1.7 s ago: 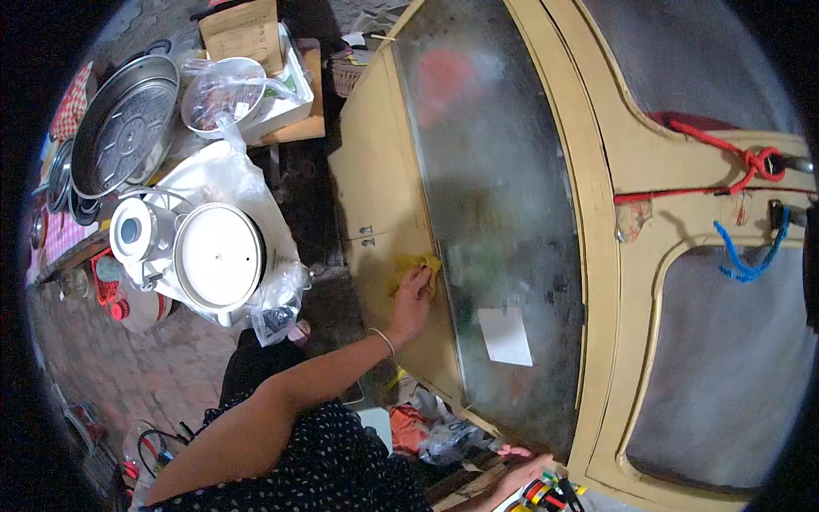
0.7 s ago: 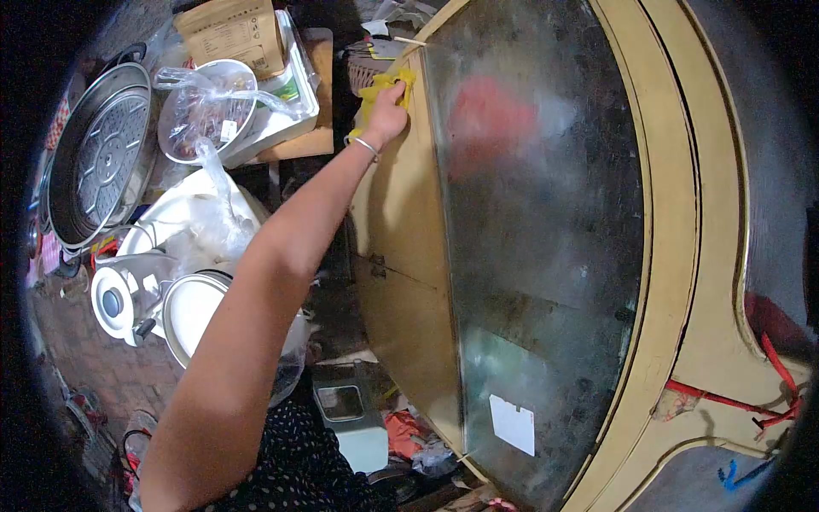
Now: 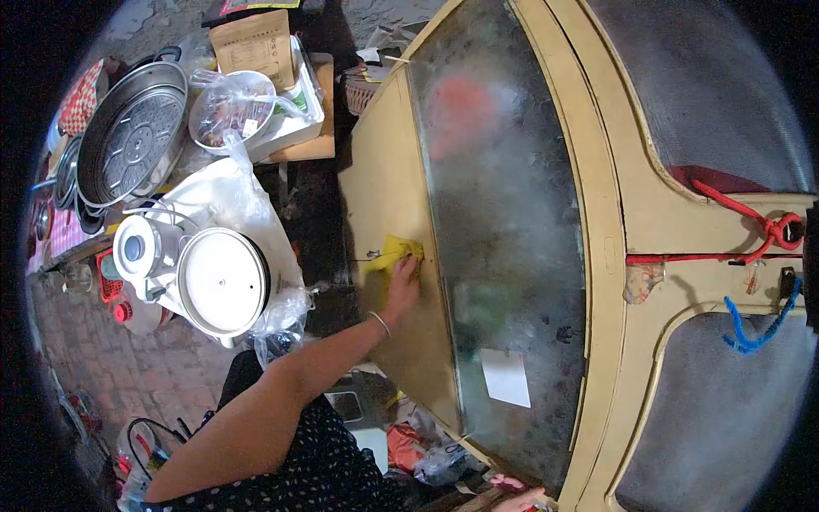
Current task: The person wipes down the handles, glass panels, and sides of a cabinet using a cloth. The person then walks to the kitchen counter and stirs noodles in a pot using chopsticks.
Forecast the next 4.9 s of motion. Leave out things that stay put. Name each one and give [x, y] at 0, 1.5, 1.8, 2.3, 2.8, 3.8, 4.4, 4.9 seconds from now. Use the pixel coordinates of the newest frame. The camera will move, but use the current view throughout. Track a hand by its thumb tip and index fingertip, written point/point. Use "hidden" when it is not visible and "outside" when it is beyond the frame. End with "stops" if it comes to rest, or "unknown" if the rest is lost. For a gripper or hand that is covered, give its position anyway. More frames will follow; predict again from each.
yellow cloth: [397, 253] [376, 247] [387, 286] [410, 297] [432, 417] [375, 281] [407, 398] [375, 332]
left hand: [411, 277]/[414, 255] [389, 250]/[390, 248] [405, 288]/[403, 283] [424, 300]/[424, 297] [437, 413]/[442, 407] [392, 287]/[393, 282] [418, 397]/[421, 393] [389, 326]/[399, 332]
right hand: [546, 487]/[508, 479] [543, 492]/[507, 485] [543, 491]/[505, 484] [543, 488]/[502, 479] [543, 487]/[503, 481] [547, 491]/[505, 484] [545, 491]/[507, 484] [550, 499]/[531, 488]

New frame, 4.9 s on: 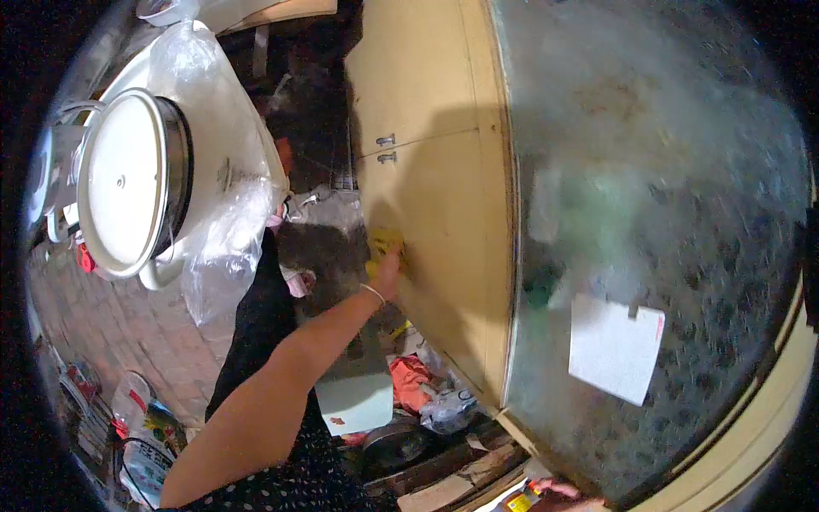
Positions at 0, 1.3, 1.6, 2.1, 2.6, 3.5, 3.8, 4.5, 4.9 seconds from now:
yellow cloth: [384, 248] [421, 169] [405, 40] outside outside outside [437, 14] [467, 258] [470, 361]
left hand: [404, 241]/[417, 250] [446, 202]/[457, 197] [436, 39]/[436, 39] outside outside outside [479, 35]/[473, 17] [482, 297]/[486, 259] [473, 371]/[480, 359]
right hand: [597, 502]/[572, 480] [595, 452]/[570, 436] [611, 429]/[581, 415] [623, 411]/[590, 400] [623, 419]/[591, 406] [599, 454]/[570, 441] [578, 478]/[555, 462] [547, 493]/[517, 477] [487, 503]/[464, 492]

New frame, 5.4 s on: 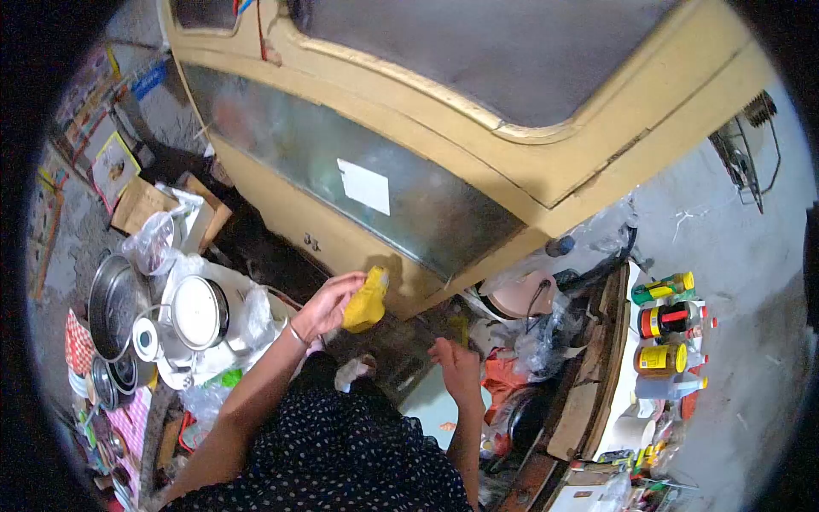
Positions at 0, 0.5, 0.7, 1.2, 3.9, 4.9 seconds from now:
yellow cloth: [366, 301] [390, 332] [411, 317] [429, 323] hidden [579, 188]
left hand: [355, 280]/[365, 280] [384, 330]/[398, 329] [396, 299]/[409, 297] [418, 325]/[436, 288] unknown
right hand: [440, 343]/[437, 351] [396, 339]/[402, 319] [416, 331]/[417, 336] [429, 327]/[430, 313] [399, 350]/[398, 351] [407, 369]/[415, 372]

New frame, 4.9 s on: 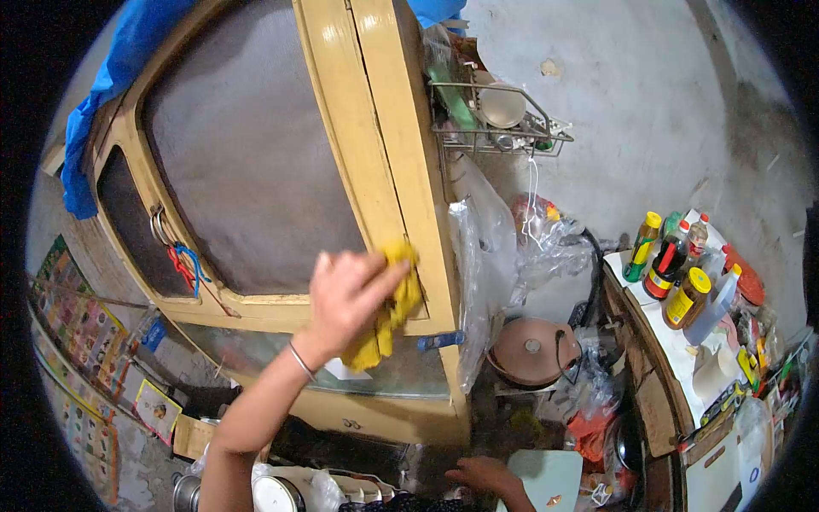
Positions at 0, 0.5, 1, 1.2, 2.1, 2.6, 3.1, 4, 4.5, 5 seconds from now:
yellow cloth: [388, 307] [404, 337] [383, 333] [379, 348] [268, 335] [200, 304] [201, 304] [204, 307] stops
left hand: [382, 283]/[401, 258] [403, 332]/[423, 310] [377, 336]/[385, 316] [373, 337]/[375, 318] [266, 340]/[261, 321] [204, 304]/[193, 287] [201, 309]/[191, 294] [204, 308]/[194, 288] [208, 313]/[199, 294] [206, 312]/[198, 294]
right hand: [446, 475]/[462, 475] [442, 478]/[459, 476] [446, 473]/[461, 474] [428, 470]/[444, 464] [382, 242]/[378, 224] [385, 233]/[382, 224] [389, 230]/[382, 222] [387, 229]/[386, 220] [380, 232]/[381, 221] [381, 231]/[379, 221]

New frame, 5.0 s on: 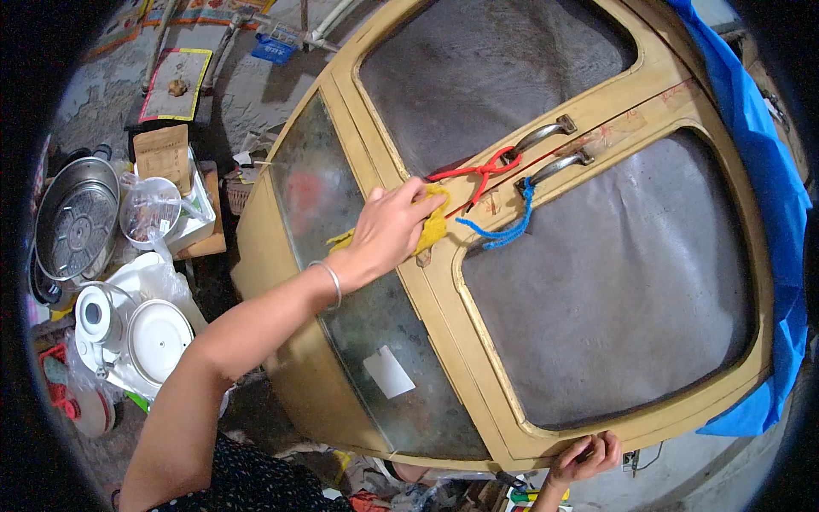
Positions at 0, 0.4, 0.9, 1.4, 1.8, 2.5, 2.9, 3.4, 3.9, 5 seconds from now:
yellow cloth: [426, 221] [423, 228] [428, 228] [430, 230] [427, 231] [339, 104] [350, 145] [363, 320] [353, 483] outside
left hand: [417, 219]/[442, 201] [412, 224]/[436, 203] [416, 225]/[446, 202] [418, 223]/[450, 200] [416, 220]/[448, 197] [334, 104]/[342, 87] [342, 142]/[355, 125] [361, 277]/[374, 263] [356, 462]/[371, 456] outside
right hand: [592, 441]/[598, 438] [591, 440]/[597, 438] [592, 441]/[598, 439] [591, 442]/[599, 439] [590, 441]/[597, 440] [585, 440]/[598, 443] [589, 441]/[599, 439] [558, 506]/[570, 506] outside outside

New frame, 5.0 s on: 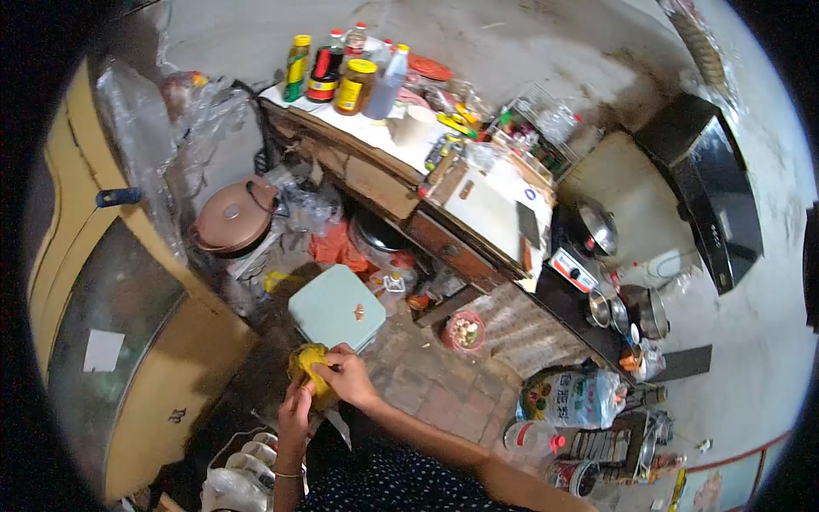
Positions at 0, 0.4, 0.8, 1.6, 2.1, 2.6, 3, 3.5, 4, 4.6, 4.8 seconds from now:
yellow cloth: [311, 371] [367, 367] [488, 354] [564, 305] stops
left hand: [306, 391]/[305, 377] [375, 385]/[368, 364] [496, 364]/[494, 357] [572, 302]/[572, 299] [569, 322]/[561, 319] [608, 404]/[604, 411] [620, 427]/[625, 423] [639, 365]/[638, 384] [638, 405]/[636, 410] [626, 378]/[626, 373] [614, 359]/[611, 360]
right hand: [315, 367]/[319, 361] [381, 367]/[381, 362] [500, 358]/[498, 356] [578, 385]/[570, 390] [566, 416]/[561, 420] [617, 403]/[617, 398] [621, 428]/[616, 413] [645, 389]/[641, 385] [643, 401]/[640, 402] [639, 394]/[637, 392] [637, 388]/[638, 388]

